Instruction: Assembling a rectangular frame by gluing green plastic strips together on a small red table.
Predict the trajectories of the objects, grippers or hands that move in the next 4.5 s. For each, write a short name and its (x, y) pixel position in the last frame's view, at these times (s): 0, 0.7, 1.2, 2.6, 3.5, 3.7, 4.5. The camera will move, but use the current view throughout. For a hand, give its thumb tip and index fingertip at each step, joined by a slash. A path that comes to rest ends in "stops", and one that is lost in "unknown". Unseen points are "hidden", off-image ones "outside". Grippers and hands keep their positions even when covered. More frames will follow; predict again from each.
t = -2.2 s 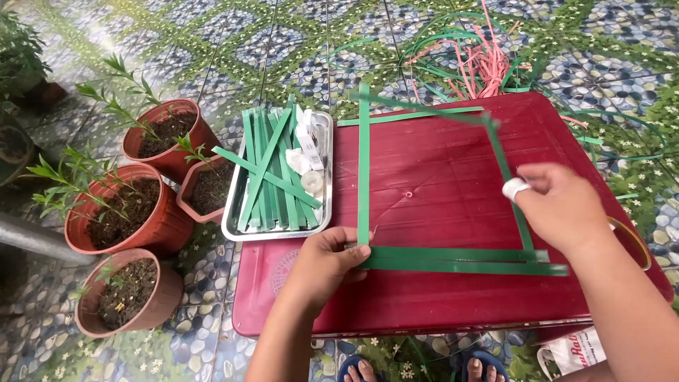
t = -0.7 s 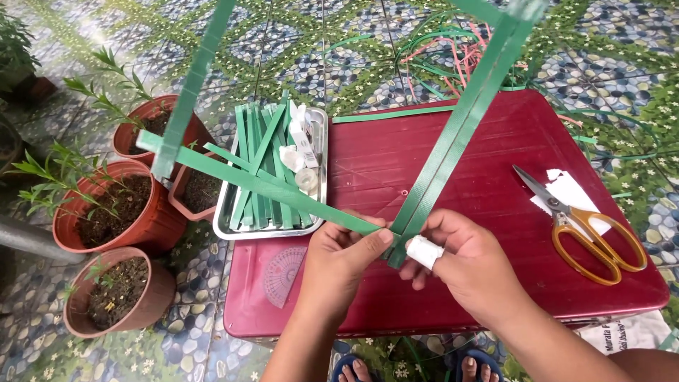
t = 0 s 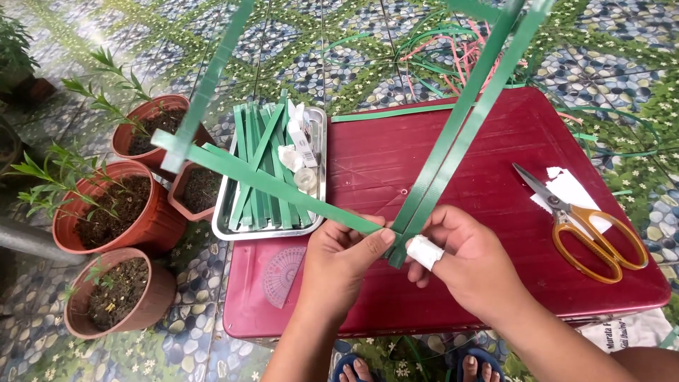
square frame of green plastic strips: (345, 90) (368, 116) (413, 158) (390, 272) (366, 307) (367, 306) (358, 306)
left hand: (390, 235)/(382, 225) (403, 252)/(401, 244) (366, 218)/(353, 210) (277, 203)/(273, 196) (349, 213)/(342, 218) (348, 214)/(344, 221) (349, 218)/(342, 208)
right hand: (407, 247)/(408, 239) (439, 213)/(428, 194) (478, 187)/(467, 183) (439, 241)/(432, 254) (428, 237)/(411, 244) (432, 239)/(410, 240) (418, 264)/(414, 269)

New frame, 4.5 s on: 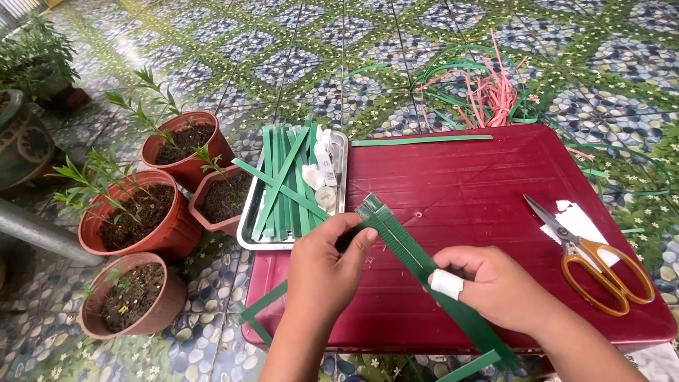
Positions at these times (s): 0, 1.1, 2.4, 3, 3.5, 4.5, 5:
square frame of green plastic strips: (373, 318) (390, 254) (432, 236) (437, 238) stops
left hand: (370, 235)/(363, 225) (332, 218)/(327, 193) (442, 295)/(445, 281) (485, 319)/(488, 301) (498, 333)/(500, 302) (504, 333)/(499, 303) (503, 329)/(500, 302)
right hand: (431, 282)/(427, 287) (474, 228)/(469, 220) (574, 263)/(559, 270) (558, 277)/(536, 274) (552, 273)/(536, 273) (562, 270)/(534, 262) (566, 262)/(535, 254)

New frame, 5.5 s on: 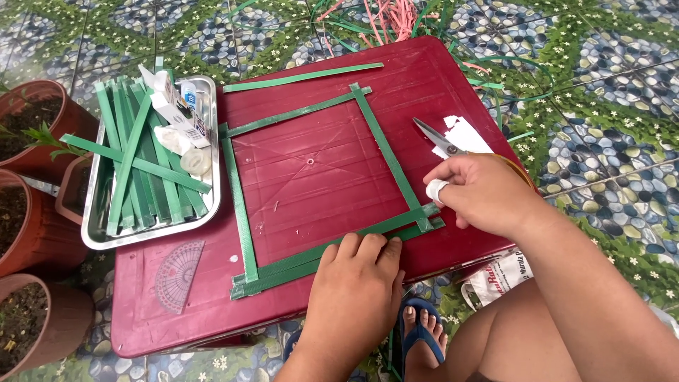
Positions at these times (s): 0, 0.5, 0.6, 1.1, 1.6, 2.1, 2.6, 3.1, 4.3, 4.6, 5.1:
square frame of green plastic strips: (323, 189) (323, 189) (323, 189) (328, 214) (189, 57) (373, 165) (364, 171) (357, 177) stops
left hand: (400, 269)/(395, 239) (399, 271)/(395, 237) (397, 270)/(394, 238) (401, 272)/(403, 249) outside (327, 271)/(346, 282) (237, 263)/(240, 261) (261, 280)/(263, 267) (258, 283)/(261, 264) (260, 281)/(265, 261) (252, 292)/(264, 268)
right hand: (440, 190)/(426, 189) (437, 206)/(426, 194) (444, 208)/(426, 195) (457, 158)/(447, 158) (453, 146)/(426, 189) (451, 161)/(436, 157) (436, 162)/(437, 147) (431, 169)/(429, 161) (340, 276)/(306, 269) (337, 276)/(302, 271) (334, 277)/(301, 269)

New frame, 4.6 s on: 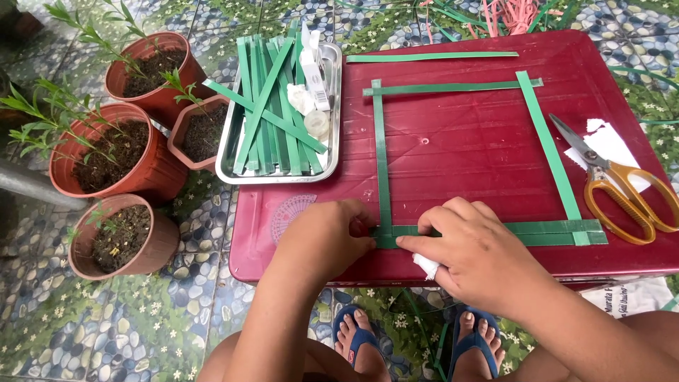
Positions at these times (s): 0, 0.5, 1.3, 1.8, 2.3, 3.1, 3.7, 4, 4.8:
small white cardboard glue box: (313, 76) (313, 76) (313, 76) (313, 76) (313, 76) (318, 68) (443, 181) (436, 191) (433, 192)
left hand: (366, 243)/(370, 226) (359, 251)/(370, 232) (358, 249)/(375, 241) (359, 255)/(376, 242) (344, 168)/(350, 163) (318, 62)/(295, 42) (489, 194)/(453, 160) (429, 184)/(442, 162) (438, 189)/(423, 189)
right hand: (439, 257)/(404, 244) (436, 257)/(403, 242) (415, 257)/(403, 227) (428, 256)/(400, 225) (414, 254)/(407, 239) (415, 252)/(405, 228) (445, 220)/(443, 174) (439, 226)/(433, 180) (437, 233)/(437, 182)

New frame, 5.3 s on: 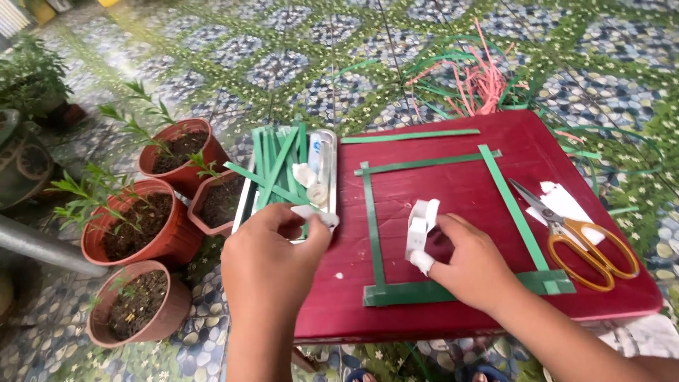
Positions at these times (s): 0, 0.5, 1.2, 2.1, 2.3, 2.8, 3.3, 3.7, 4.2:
small white cardboard glue box: (420, 229) (342, 194) stops
small white glue bottle with nozzle: (316, 216) (285, 220) (350, 247) (430, 264) (439, 252) (434, 262) (438, 261) (434, 331) (426, 321)
left hand: (311, 222)/(306, 241) (289, 228)/(282, 228) (345, 252)/(337, 247) (321, 264)/(349, 241) (364, 291)/(360, 276) (361, 305)/(366, 294) (362, 305)/(370, 294) (365, 303)/(383, 289) (366, 301)/(379, 288)
right hand: (414, 257)/(423, 226) (350, 221)/(348, 198) (388, 272)/(383, 217) (428, 288)/(417, 266) (436, 277)/(428, 255) (431, 282)/(426, 268) (434, 284)/(430, 266) (433, 352)/(432, 331) (429, 339)/(424, 321)

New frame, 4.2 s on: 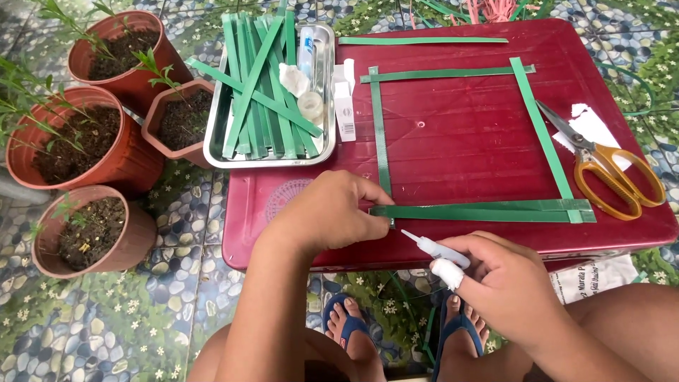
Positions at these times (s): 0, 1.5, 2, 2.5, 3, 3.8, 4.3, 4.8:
small white glue bottle with nozzle: (438, 250) (424, 234) stops
left hand: (383, 228)/(393, 215) (389, 214)/(374, 212) stops
right hand: (442, 269)/(435, 251) (434, 246)/(428, 231) stops

